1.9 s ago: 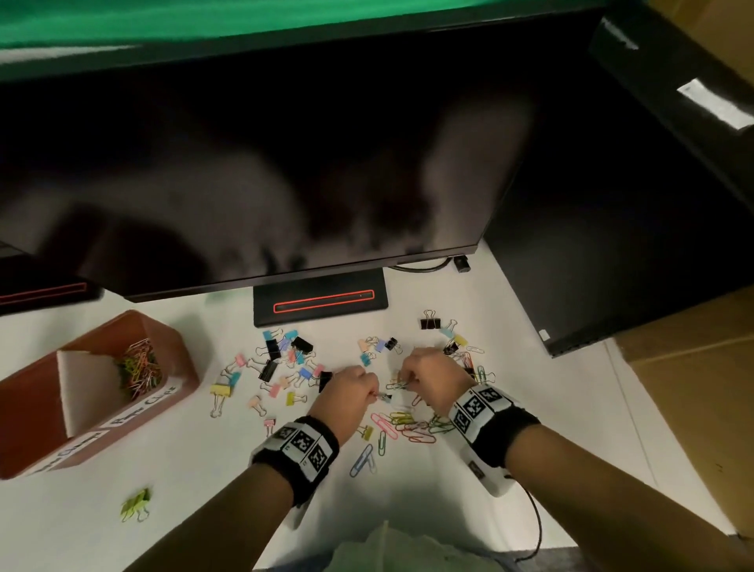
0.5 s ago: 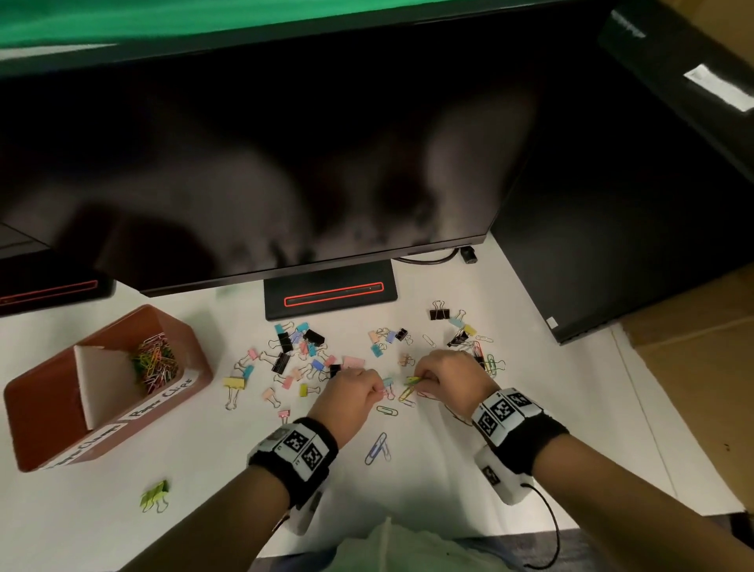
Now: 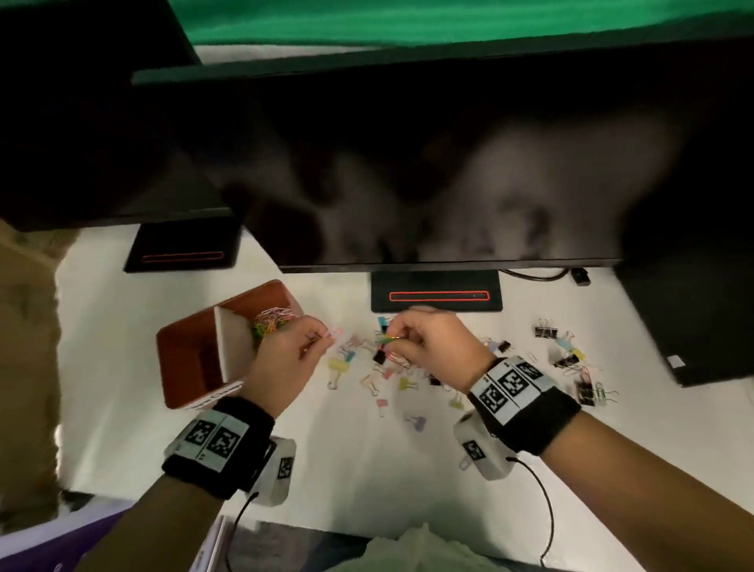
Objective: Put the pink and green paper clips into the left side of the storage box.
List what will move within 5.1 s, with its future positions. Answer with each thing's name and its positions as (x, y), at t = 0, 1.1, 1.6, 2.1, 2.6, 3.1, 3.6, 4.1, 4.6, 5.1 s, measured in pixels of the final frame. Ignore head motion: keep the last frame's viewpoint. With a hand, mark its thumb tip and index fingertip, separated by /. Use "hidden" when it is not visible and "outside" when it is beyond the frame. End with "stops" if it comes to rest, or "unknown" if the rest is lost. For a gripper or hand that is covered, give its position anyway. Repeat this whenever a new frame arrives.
small orange and pink paper clips: hidden hidden (522, 381) (550, 370) (616, 358) (600, 367) (587, 367) (574, 368) (543, 324) (265, 309)
left hand: (332, 341)/(330, 341) (493, 406)/(500, 384) (491, 371)/(498, 362) (498, 411)/(497, 411) (518, 412)/(518, 390) (518, 407)/(516, 407) (526, 384)/(527, 375) (515, 377)/(526, 380) (496, 361)/(500, 362) (268, 334)/(262, 326)
right hand: (386, 348)/(388, 341) (540, 371)/(531, 344) (533, 376)/(521, 373) (555, 371)/(551, 370) (628, 362)/(616, 354) (593, 375)/(597, 358) (575, 376)/(579, 361) (577, 374)/(570, 368) (543, 332)/(544, 329) (267, 316)/(266, 306)

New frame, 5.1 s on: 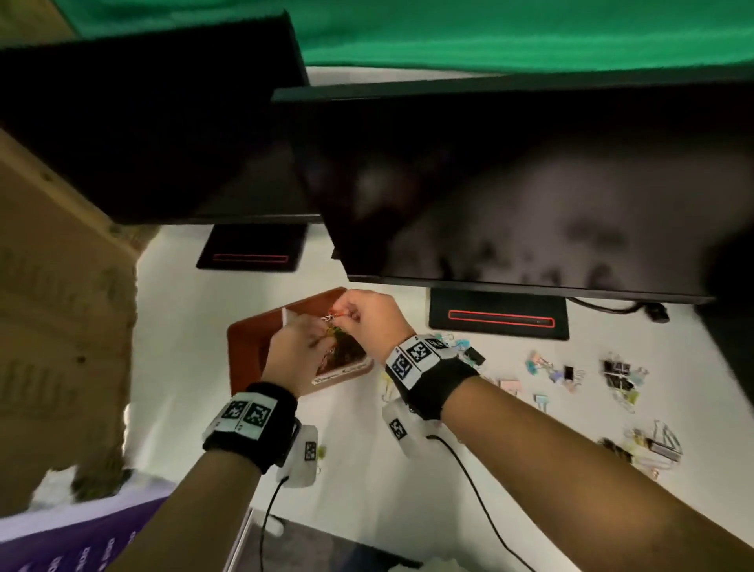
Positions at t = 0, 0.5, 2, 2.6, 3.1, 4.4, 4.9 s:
large green paper clip: hidden hidden (619, 481) (654, 469) (683, 458) (447, 358) hidden
large black binder clip: (687, 447) (687, 447) (687, 447) (668, 430) (667, 408) stops
left hand: (333, 339)/(327, 331) (459, 408)/(460, 395) (545, 465)/(552, 466) (597, 450)/(592, 447) (608, 460)/(615, 448) (374, 355)/(371, 352) (342, 332)/(354, 316)
right hand: (337, 321)/(336, 312) (518, 420)/(514, 415) (628, 488)/(620, 468) (682, 446)/(660, 419) (693, 471)/(680, 449) (463, 362)/(455, 364) (394, 357)/(386, 349)

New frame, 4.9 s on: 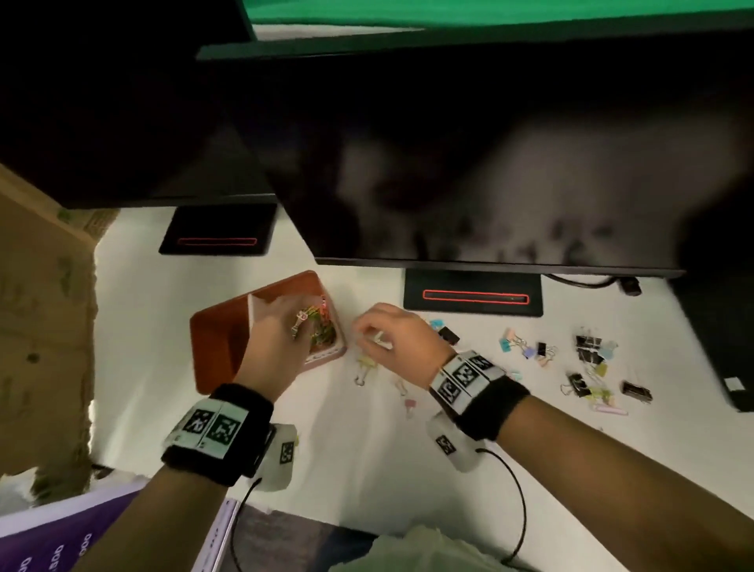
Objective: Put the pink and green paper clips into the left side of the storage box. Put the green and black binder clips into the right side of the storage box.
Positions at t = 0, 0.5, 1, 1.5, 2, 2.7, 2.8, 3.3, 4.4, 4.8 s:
large yellow binder clip: (366, 362) (366, 362) (366, 362) (366, 362) (366, 362) (366, 362) (366, 362) (366, 362) (362, 373) (382, 383)
left hand: (304, 319)/(317, 302) (586, 395)/(596, 377) (576, 390)/(582, 369) (570, 379)/(565, 381) (578, 388)/(597, 380) (581, 384)/(584, 383) (570, 386)/(569, 390) (524, 400)/(526, 403) (293, 459)/(306, 427) (297, 459)/(303, 442)
right hand: (359, 342)/(351, 334) (624, 417)/(615, 389) (613, 413)/(619, 397) (629, 421)/(627, 419) (611, 445)/(597, 435) (619, 429)/(609, 422) (617, 429)/(610, 424) (567, 413)/(560, 406) (353, 384)/(352, 371) (361, 398)/(359, 375)

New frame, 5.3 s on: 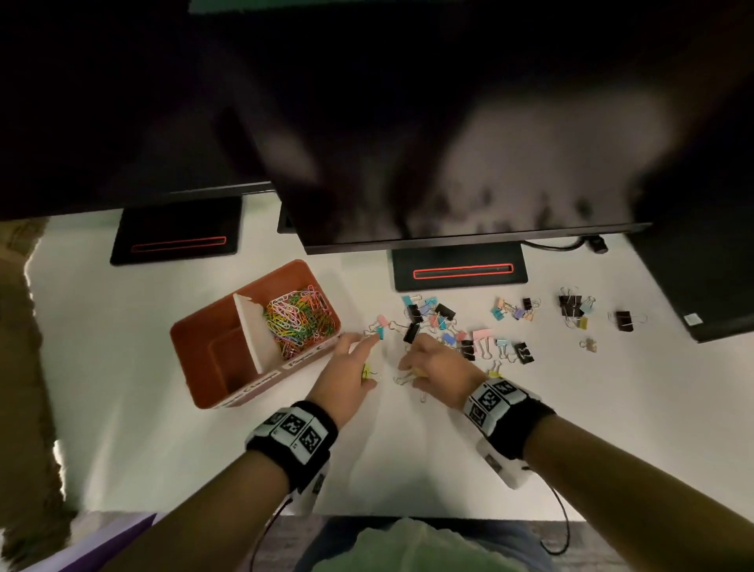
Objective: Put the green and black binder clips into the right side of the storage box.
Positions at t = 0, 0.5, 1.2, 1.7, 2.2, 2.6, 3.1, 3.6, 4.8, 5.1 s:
green binder clip: (368, 373) (336, 367) (285, 359) (251, 351) (219, 344) stops
large yellow binder clip: (409, 376) (391, 359) (363, 331) (298, 354) (231, 377) stops
black binder clip: (411, 333) (415, 322) (338, 332) (283, 335) (231, 337) stops
black binder clip: hidden (411, 339) hidden hidden hidden (400, 361) (394, 357) (205, 341) hidden hidden
left hand: (373, 379)/(379, 332) (379, 356)/(389, 343) (295, 363)/(302, 348) (241, 362)/(232, 309) (404, 370)/(428, 334) (395, 367)/(411, 354) (393, 367)/(404, 350) (213, 351)/(210, 328) (260, 381)/(257, 384) (256, 381)/(258, 384)
right hand: (414, 381)/(400, 363) (413, 326)/(407, 320) (338, 342)/(331, 335) (247, 338)/(238, 316) (435, 328)/(420, 304) (434, 335)/(429, 328) (429, 346)/(428, 342) (265, 350)/(263, 343) (293, 330)/(295, 334) (296, 326)/(297, 337)

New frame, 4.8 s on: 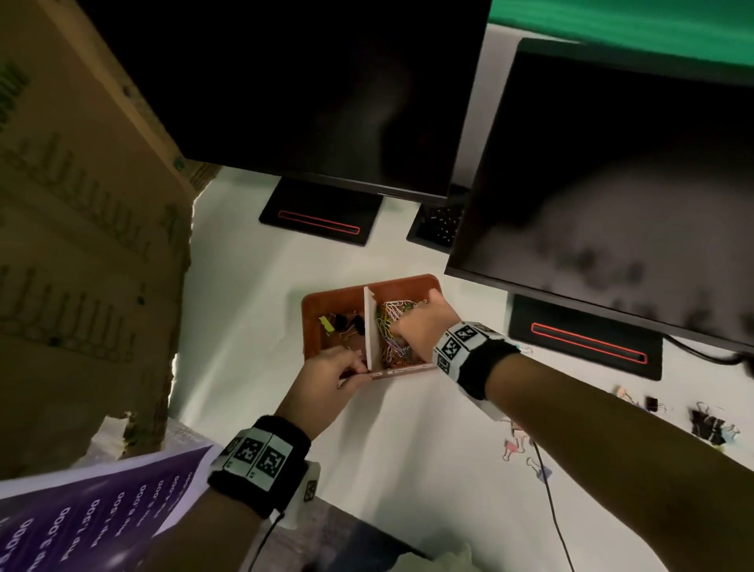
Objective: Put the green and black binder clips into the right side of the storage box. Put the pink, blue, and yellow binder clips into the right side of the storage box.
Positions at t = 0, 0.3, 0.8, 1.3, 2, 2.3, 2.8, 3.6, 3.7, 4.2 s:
teal binder clip: (546, 376) (546, 376) (546, 376) (552, 374) (545, 414) (541, 413) (445, 349) hidden hidden hidden
bunch of pink and black binder clips: hidden hidden (590, 435) hidden hidden hidden hidden (600, 440) (600, 446) (582, 434)
left hand: (369, 376)/(366, 378) (365, 375)/(366, 378) (439, 375)/(436, 365) (515, 369)/(534, 351) (506, 424)/(526, 417) (507, 425)/(511, 421) (389, 388)/(387, 376) (531, 463)/(539, 425) (528, 479)/(552, 436) (527, 440)/(542, 426)
right hand: (407, 339)/(408, 344) (410, 336)/(407, 346) (550, 353)/(537, 346) (547, 390)/(534, 367) (534, 428)/(521, 415) (529, 424)/(520, 413) (426, 360)/(425, 353) (593, 461)/(591, 402) (596, 475)/(587, 410) (570, 447)/(561, 418)

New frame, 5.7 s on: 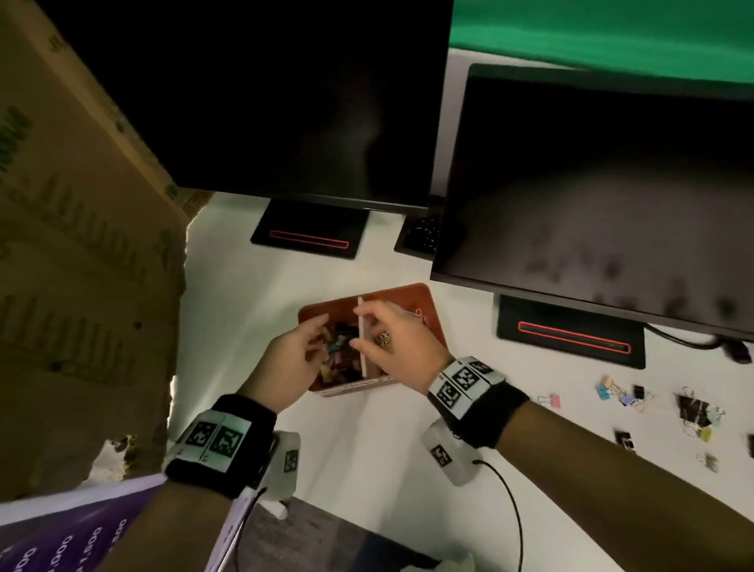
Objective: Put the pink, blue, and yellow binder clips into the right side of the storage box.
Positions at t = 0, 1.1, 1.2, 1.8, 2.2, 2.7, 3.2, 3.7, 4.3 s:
small blue and pink binder clips: hidden (549, 420) (546, 416) (515, 401) (338, 334) hidden hidden hidden hidden
pale teal and black binder clips: hidden (591, 441) (593, 440) (570, 409) (363, 333) hidden hidden hidden hidden
yellow binder clip: (578, 458) (578, 458) (578, 458) (578, 458) (578, 458) (578, 458) (577, 446) (576, 437) (574, 447)
left hand: (323, 354)/(330, 315) (532, 409)/(556, 410) (534, 409)/(549, 412) (515, 406)/(530, 407) (334, 343)/(339, 333) (467, 384)/(477, 365) (542, 460)/(549, 444) (546, 449)/(554, 434) (528, 455)/(545, 455)
right hand: (352, 342)/(353, 311) (591, 452)/(575, 425) (590, 450)/(577, 426) (560, 418)/(553, 409) (358, 338)/(352, 328) (531, 394)/(511, 379) (575, 437)/(566, 428) (576, 445)/(566, 419) (572, 453)/(566, 444)

